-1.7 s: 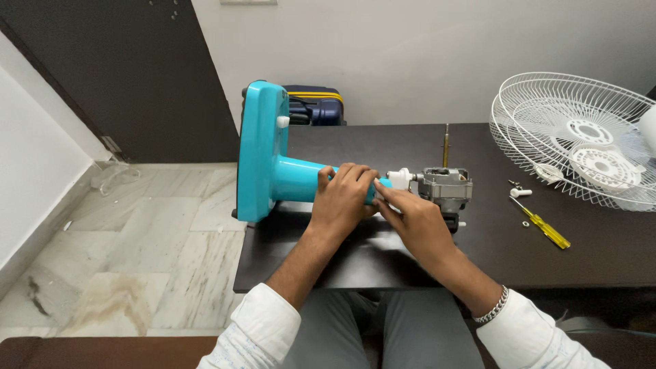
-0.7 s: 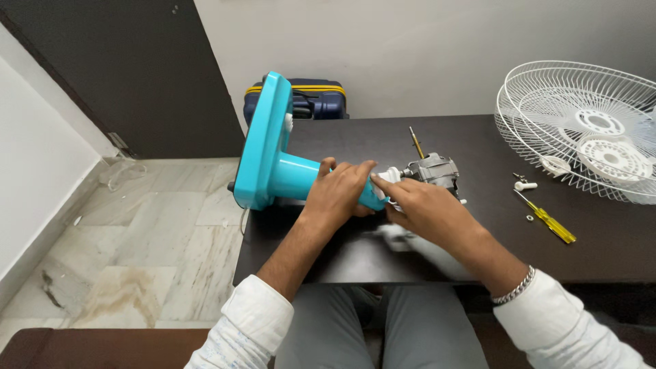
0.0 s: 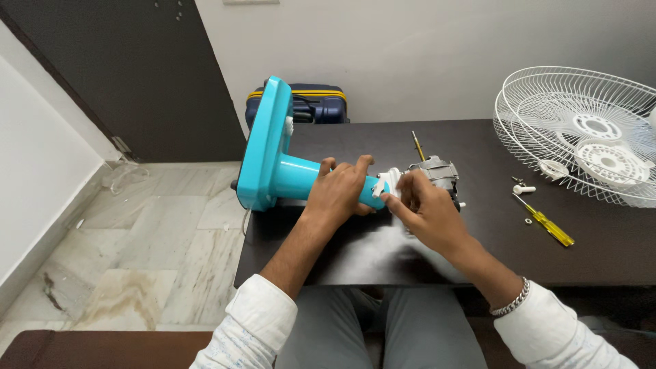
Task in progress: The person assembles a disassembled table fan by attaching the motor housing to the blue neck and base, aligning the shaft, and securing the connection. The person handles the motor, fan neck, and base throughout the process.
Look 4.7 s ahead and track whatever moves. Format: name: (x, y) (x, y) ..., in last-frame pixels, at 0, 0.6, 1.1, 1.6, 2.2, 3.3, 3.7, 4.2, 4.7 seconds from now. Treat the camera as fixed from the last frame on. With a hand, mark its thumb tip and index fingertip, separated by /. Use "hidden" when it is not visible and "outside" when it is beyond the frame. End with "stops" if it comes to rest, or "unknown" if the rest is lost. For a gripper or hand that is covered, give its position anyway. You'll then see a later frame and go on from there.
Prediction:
metal fan motor with white bracket: (438, 176) (438, 176) (438, 176) (437, 178) (440, 184) (448, 201) (454, 196) (456, 196) (453, 203)
left hand: (364, 213)/(368, 162) (368, 210)/(368, 164) (367, 210)/(369, 166) (375, 202)/(375, 170) (368, 205)/(377, 170) (375, 193)/(382, 154) (378, 198)/(379, 166) stops
right hand: (376, 200)/(394, 179) (378, 210)/(399, 180) (382, 213)/(399, 197) (402, 211)/(392, 162) (406, 205)/(406, 168) (390, 203)/(382, 192) (405, 195)/(387, 190) (407, 177)/(384, 187) (403, 180)/(385, 185)

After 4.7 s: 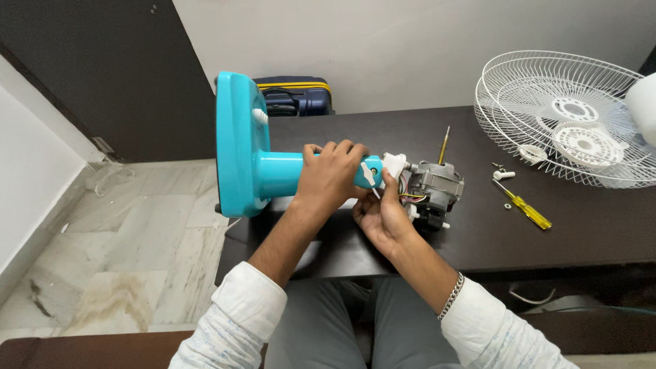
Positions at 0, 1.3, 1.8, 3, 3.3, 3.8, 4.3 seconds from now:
metal fan motor with white bracket: (434, 190) (439, 197) (437, 196) (425, 207) stops
white wing screw knob: (368, 174) (381, 175) hidden (435, 163) (406, 142) (399, 140) (417, 178)
long metal bolt: hidden hidden hidden hidden (519, 167) (528, 179) (538, 190)
left hand: (360, 191)/(361, 156) (372, 177)/(375, 172) (378, 185)/(371, 169) (442, 165)/(420, 162) (412, 141)/(397, 140) (414, 163)/(395, 128) (420, 183)/(408, 151)
right hand: (386, 170)/(369, 176) (387, 183)/(369, 184) (386, 187)/(366, 189) (439, 176)/(430, 167) (519, 179)/(522, 172) (490, 175)/(498, 142) (414, 181)/(402, 164)

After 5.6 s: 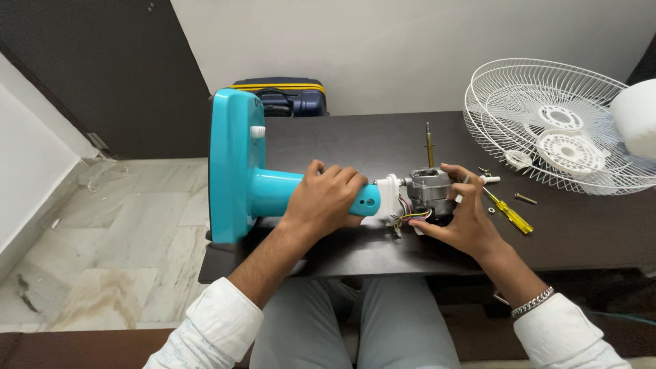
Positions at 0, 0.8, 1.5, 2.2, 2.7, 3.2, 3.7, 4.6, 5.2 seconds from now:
metal fan motor with white bracket: (429, 192) (432, 192) (431, 192) (438, 195) (451, 197) (445, 192) stops
white wing screw knob: (458, 197) (465, 192) (457, 193) (461, 185) (481, 173) (474, 150) (398, 198) (368, 194) (368, 195)
left hand: (359, 214)/(361, 182) (362, 209)/(363, 179) (362, 209)/(364, 179) (362, 203)/(360, 177) (364, 202)/(363, 171) (362, 205)/(362, 174) (365, 210)/(359, 178) (367, 201)/(360, 177) (370, 200)/(363, 175)
right hand: (413, 226)/(449, 188) (424, 210)/(456, 190) (424, 206)/(450, 188) (420, 212)/(454, 181) (439, 198)/(473, 176) (450, 172)/(461, 159) (393, 205)/(400, 184) (366, 195)/(370, 196) (367, 192)/(366, 197)

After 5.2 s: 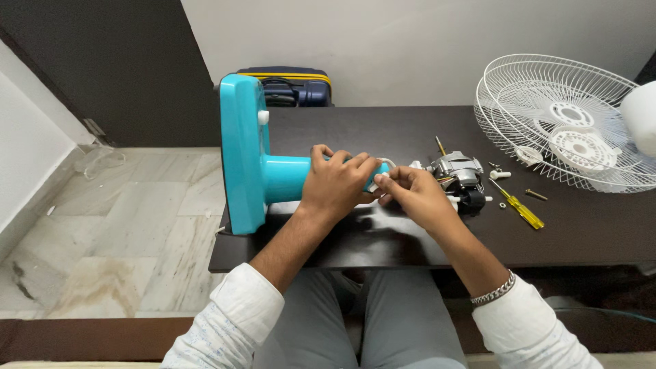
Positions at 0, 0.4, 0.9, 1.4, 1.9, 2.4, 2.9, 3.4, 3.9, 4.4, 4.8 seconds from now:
turquoise fan base with neck: (262, 170) (261, 169) (261, 169) (261, 169) (262, 169) (260, 163) (263, 162) (262, 162) (256, 163) (257, 154) (264, 155)
metal fan motor with white bracket: (457, 178) (457, 178) (457, 178) (457, 178) (457, 178) (457, 178) (458, 182) (464, 187) (472, 169) (458, 147) (447, 159)
white wing screw knob: (377, 182) (375, 183) (374, 186) (374, 184) (373, 185) (373, 184) (373, 184) (373, 184) (370, 173) (371, 156) (374, 168)
left hand: (379, 188)/(374, 162) (377, 188)/(372, 162) (376, 195)/(373, 142) (377, 193)/(376, 138) (372, 193)/(375, 141) (372, 194)/(377, 160) (376, 198)/(379, 160) (373, 204)/(380, 165) (376, 187)/(379, 145) (378, 165)/(383, 127) (377, 175)/(382, 142)
right hand: (377, 179)/(376, 185) (367, 221)/(392, 210) (382, 212)/(404, 211) (374, 221)/(401, 202) (373, 216)/(407, 220) (443, 182)/(488, 143) (447, 194)/(468, 162) (453, 192)/(481, 164) (465, 179)/(500, 150) (455, 157)/(479, 111) (443, 168)/(466, 132)

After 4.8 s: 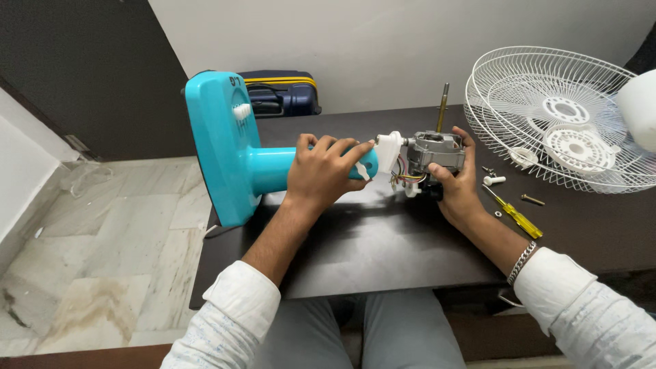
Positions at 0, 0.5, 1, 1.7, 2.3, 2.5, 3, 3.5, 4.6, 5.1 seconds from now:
metal fan motor with white bracket: (435, 159) (425, 170) (424, 171) (421, 173) (423, 174) (429, 170) (430, 172) (427, 173) (431, 171) (433, 168)
white wing screw knob: (362, 171) (354, 177) (358, 180) (352, 177) (351, 184) (359, 173) (358, 166) (362, 171) (351, 157) (354, 163)
left hand: (365, 178)/(368, 144) (351, 186)/(358, 154) (362, 191)/(364, 150) (371, 188)/(355, 160) (333, 199)/(327, 155) (343, 189)/(343, 145) (348, 184)/(353, 140) (348, 181)/(360, 162) (335, 166)/(361, 164) (348, 178)/(347, 151)
right hand: (432, 168)/(454, 131) (423, 168)/(441, 140) (437, 155)/(442, 142) (439, 153)/(441, 146) (439, 154)/(442, 145) (452, 148)/(453, 143) (451, 151)/(454, 143) (445, 153)/(449, 142) (448, 153)/(452, 143) (453, 151)/(459, 139)

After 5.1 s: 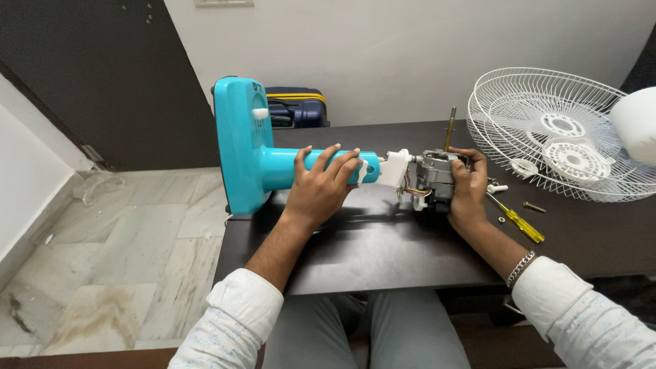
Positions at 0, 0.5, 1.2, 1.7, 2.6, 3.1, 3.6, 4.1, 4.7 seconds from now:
left hand: (357, 186)/(356, 160) (363, 190)/(363, 164) (362, 182)/(373, 164) (359, 187)/(367, 170) (363, 188)/(360, 160) (353, 185)/(374, 188) (359, 188)/(375, 173) (361, 189)/(360, 160) (359, 189)/(369, 161)

